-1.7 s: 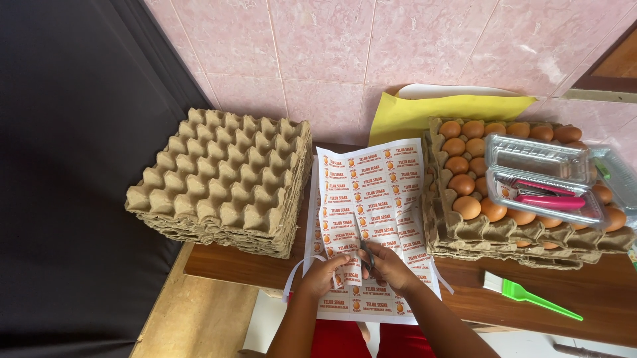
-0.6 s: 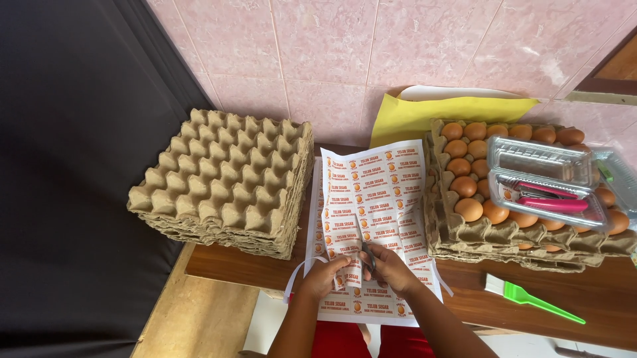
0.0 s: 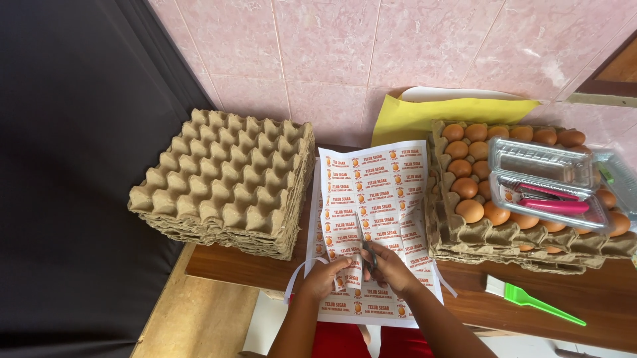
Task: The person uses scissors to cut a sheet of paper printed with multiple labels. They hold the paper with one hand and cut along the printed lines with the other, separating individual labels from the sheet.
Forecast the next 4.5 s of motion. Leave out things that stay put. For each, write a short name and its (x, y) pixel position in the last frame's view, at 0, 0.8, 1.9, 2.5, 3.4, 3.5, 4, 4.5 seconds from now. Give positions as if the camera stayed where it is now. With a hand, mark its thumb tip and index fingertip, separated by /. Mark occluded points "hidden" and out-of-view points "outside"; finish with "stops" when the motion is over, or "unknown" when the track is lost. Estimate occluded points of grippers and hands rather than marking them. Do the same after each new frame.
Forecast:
left hand: (350, 259)/(353, 256) (350, 259)/(353, 254) (350, 259)/(353, 254) (351, 259)/(355, 255) (350, 259)/(353, 254) (351, 259)/(353, 255) (350, 259)/(353, 255) (344, 247)/(341, 238)
right hand: (362, 249)/(354, 248) (360, 252)/(354, 253) (359, 252)/(353, 250) (361, 250)/(354, 251) (360, 255)/(354, 250) (360, 254)/(354, 250) (359, 255)/(354, 253) (371, 261)/(368, 268)

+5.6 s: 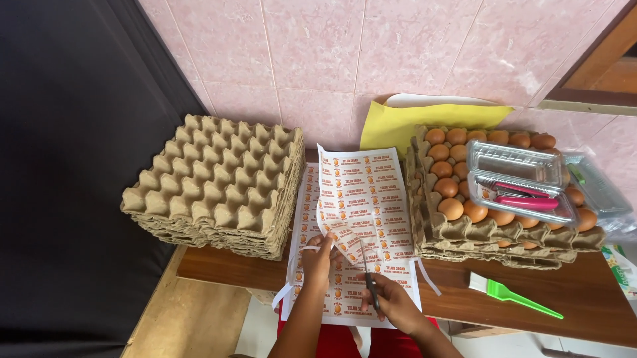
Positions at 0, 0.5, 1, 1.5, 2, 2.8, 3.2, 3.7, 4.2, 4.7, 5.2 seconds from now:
small black-handled scissors: (368, 275) (377, 254) (367, 257) (367, 255) (381, 260) (382, 254) (391, 251) (407, 248) (408, 242) (399, 242) (422, 225)
partly cut white sheet of printed egg labels: (364, 206) (354, 213) (346, 216) (345, 217) (346, 217) (347, 221) (344, 225) (349, 236) (348, 229) (345, 221) (354, 221)
left hand: (331, 233)/(330, 237) (326, 251)/(327, 262) (308, 257)/(306, 257) (299, 251)/(294, 249) (308, 246)/(309, 229) (350, 273)/(355, 269) (333, 266)/(337, 260) (336, 279)/(340, 269) (327, 293)/(335, 284) (300, 309)/(306, 297) (268, 291)/(290, 291)
right hand: (363, 292)/(355, 279) (370, 271)/(371, 246) (355, 269)/(357, 255) (359, 268)/(356, 255) (373, 275)/(368, 261) (370, 265)/(374, 254) (386, 268)/(381, 252) (399, 268)/(409, 252) (393, 255)/(400, 238) (383, 253)/(387, 242) (400, 240)/(411, 221)

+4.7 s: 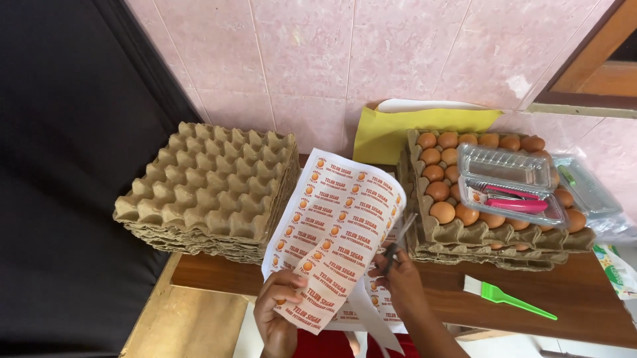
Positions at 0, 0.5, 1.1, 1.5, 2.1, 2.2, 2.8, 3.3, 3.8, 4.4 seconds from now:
small black-handled scissors: (393, 247) (414, 230) (440, 241) (421, 263) (404, 257) (404, 253) (420, 252) (353, 272) (357, 266) (361, 282)
partly cut white sheet of printed egg labels: (338, 227) (346, 227) (379, 206) (380, 220) (362, 229) (362, 227) (371, 222) stops
left hand: (293, 316)/(298, 304) (259, 298)/(283, 298) (323, 245)/(315, 217) (337, 256)/(335, 254) (314, 257)/(308, 242) (315, 257)/(313, 245) (327, 249)/(320, 262) (321, 243)/(325, 247) (322, 248)/(320, 245) (321, 241)/(320, 241)
right hand: (377, 258)/(381, 246) (393, 245)/(404, 226) (431, 243)/(443, 225) (414, 261)/(423, 249) (402, 275)/(408, 256) (402, 274)/(409, 251) (414, 269)/(424, 248) (352, 284)/(344, 281) (356, 277)/(348, 278) (363, 294)/(359, 298)

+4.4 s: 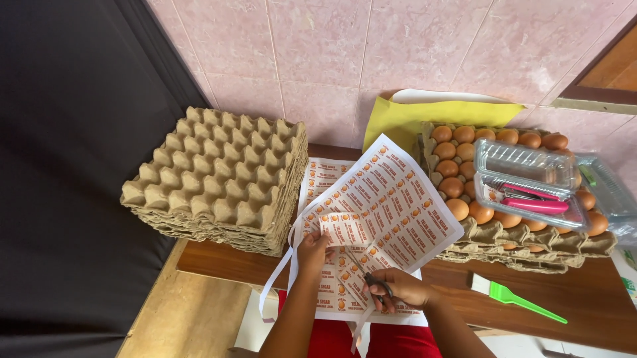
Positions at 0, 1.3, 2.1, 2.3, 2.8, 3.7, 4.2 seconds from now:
small black-handled scissors: (367, 276) (356, 260) stops
left hand: (328, 234)/(327, 233) (342, 244)/(334, 237) (345, 247)/(338, 238) stops
right hand: (369, 288)/(365, 292) (358, 270)/(352, 275) (359, 270)/(352, 274) (359, 270)/(352, 274) (360, 270)/(352, 275) (357, 267)/(358, 275) (358, 269)/(360, 277)

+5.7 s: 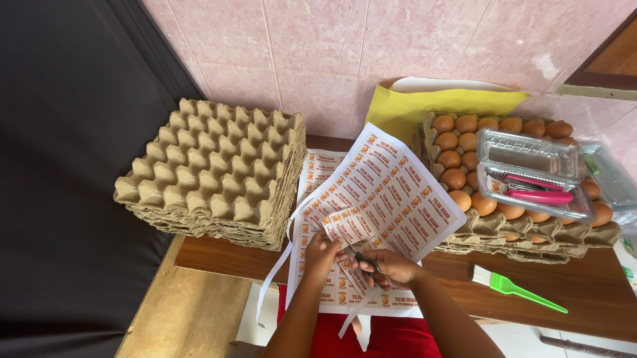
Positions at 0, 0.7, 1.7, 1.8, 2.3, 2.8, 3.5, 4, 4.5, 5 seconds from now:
left hand: (342, 241)/(332, 232) (327, 230)/(331, 235) (339, 236)/(336, 237) stops

